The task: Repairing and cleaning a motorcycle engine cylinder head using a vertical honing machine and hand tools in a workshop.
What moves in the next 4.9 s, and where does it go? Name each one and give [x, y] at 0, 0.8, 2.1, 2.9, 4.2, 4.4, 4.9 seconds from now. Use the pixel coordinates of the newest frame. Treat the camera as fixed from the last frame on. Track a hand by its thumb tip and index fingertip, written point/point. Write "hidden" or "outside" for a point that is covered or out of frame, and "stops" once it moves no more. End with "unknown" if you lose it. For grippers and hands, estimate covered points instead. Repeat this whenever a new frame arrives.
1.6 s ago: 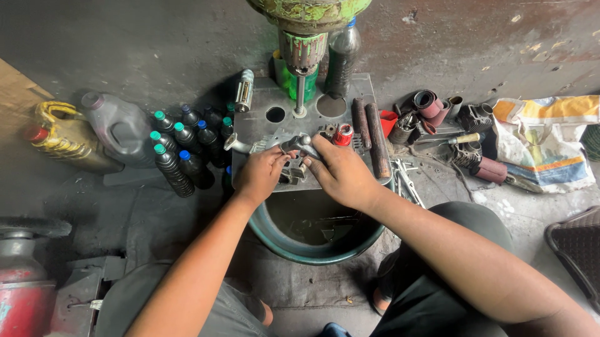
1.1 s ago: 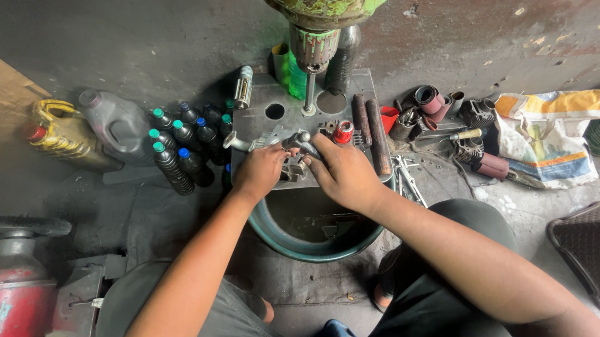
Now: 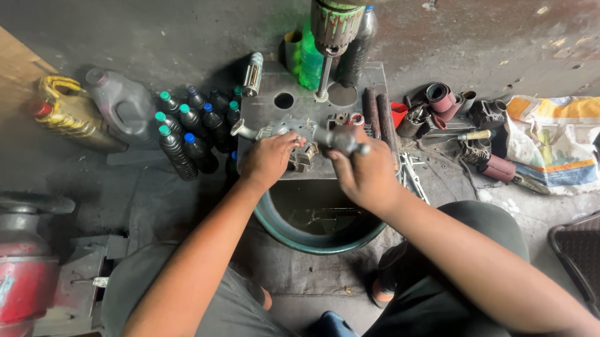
ball-peen hammer: [343, 142] [309, 147] [313, 126] [314, 168] [336, 116] [339, 111] [342, 116]
thin steel punch rod: [297, 140] hidden [258, 108] [266, 117] [295, 131] [296, 134] [301, 136]
finned aluminium cylinder head with intake pipe: [288, 140] [289, 140] [285, 144] [298, 151] [304, 152] stops
left hand: [294, 144]/[299, 139] [291, 143]/[296, 135] [264, 116]/[267, 118] [275, 124]/[284, 127] [294, 145]/[303, 148] stops
right hand: [325, 150]/[325, 132] [321, 159]/[327, 150] [312, 139]/[317, 135] [310, 179]/[304, 177] [333, 134]/[337, 128] [337, 130]/[339, 121] [351, 123]/[351, 119]

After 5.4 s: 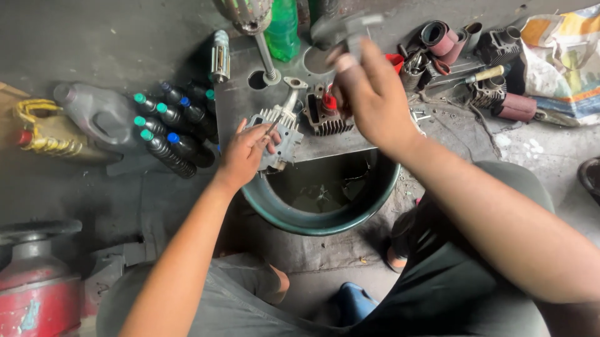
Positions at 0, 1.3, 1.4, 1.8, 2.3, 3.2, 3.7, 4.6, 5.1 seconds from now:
ball-peen hammer: [351, 34] [314, 78] [310, 78] [309, 70] [310, 66] [311, 57] [297, 100] [316, 66] [300, 81]
thin steel punch rod: [272, 127] [258, 111] [261, 111] [266, 117] [267, 121] [266, 127] [272, 123] [250, 109] [258, 113]
left hand: [264, 138]/[277, 134] [260, 125]/[272, 129] [262, 125]/[273, 131] [266, 129]/[276, 132] [267, 131]/[277, 131] [264, 134]/[275, 127] [266, 135]/[276, 126] [259, 125]/[269, 129] [261, 128]/[272, 133]
right hand: [332, 74]/[328, 70] [314, 98]/[307, 98] [309, 99]/[303, 97] [307, 91]/[304, 96] [336, 59]/[324, 70] [312, 85]/[312, 82] [313, 98]/[312, 98] [313, 86]/[310, 99] [301, 97]/[298, 109]

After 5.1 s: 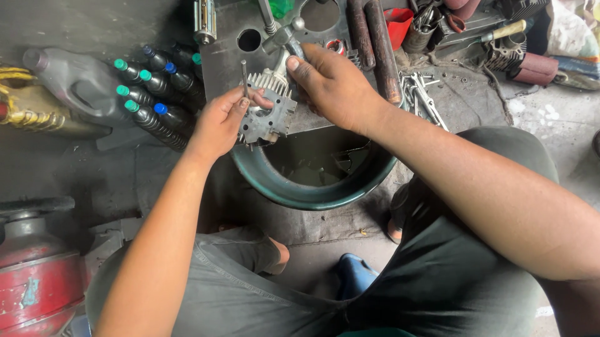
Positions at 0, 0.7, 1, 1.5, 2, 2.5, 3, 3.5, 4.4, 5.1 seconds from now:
ball-peen hammer: [289, 41] [283, 75] [286, 75] [282, 70] [289, 56] [281, 69] [280, 71] [280, 102] [289, 103] [288, 76]
thin steel punch rod: [245, 81] [254, 95] [254, 99] [258, 98] [235, 83] [249, 95] [253, 98] [251, 103] [257, 109] [239, 95]
left hand: [249, 99]/[262, 104] [253, 107]/[263, 94] [250, 111]/[263, 97] [248, 110]/[262, 90] [243, 98]/[251, 108] [250, 104]/[260, 110] [254, 105]/[265, 98] [243, 114]/[257, 92] [240, 117]/[259, 104] [241, 102]/[257, 95]
right hand: [290, 61]/[288, 75] [284, 92]/[292, 86] [287, 95]/[295, 85] [290, 101]/[298, 99] [290, 81]/[296, 79] [281, 89]/[290, 85] [280, 91]/[287, 89] [284, 119]/[290, 102] [292, 122]/[294, 113] [289, 98]/[294, 88]

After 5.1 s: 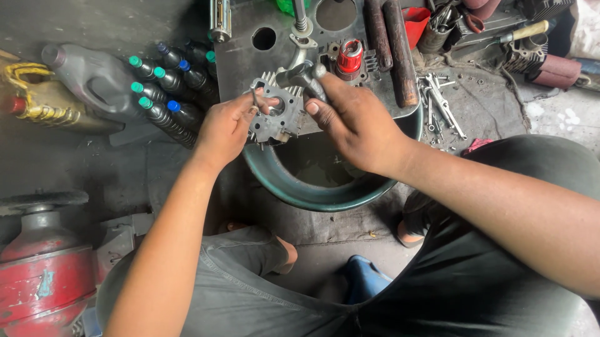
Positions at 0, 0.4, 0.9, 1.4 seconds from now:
ball-peen hammer: [307, 81] [304, 84] [294, 89] [258, 58]
thin steel punch rod: [254, 98] [251, 89] [236, 76] [241, 76]
left hand: [256, 105]/[273, 97] [255, 102]/[268, 96] [253, 99]/[257, 95] [254, 96]/[263, 92]
right hand: [309, 104]/[313, 93] [305, 107]/[310, 99] [295, 111]/[302, 100] [269, 71]/[281, 66]

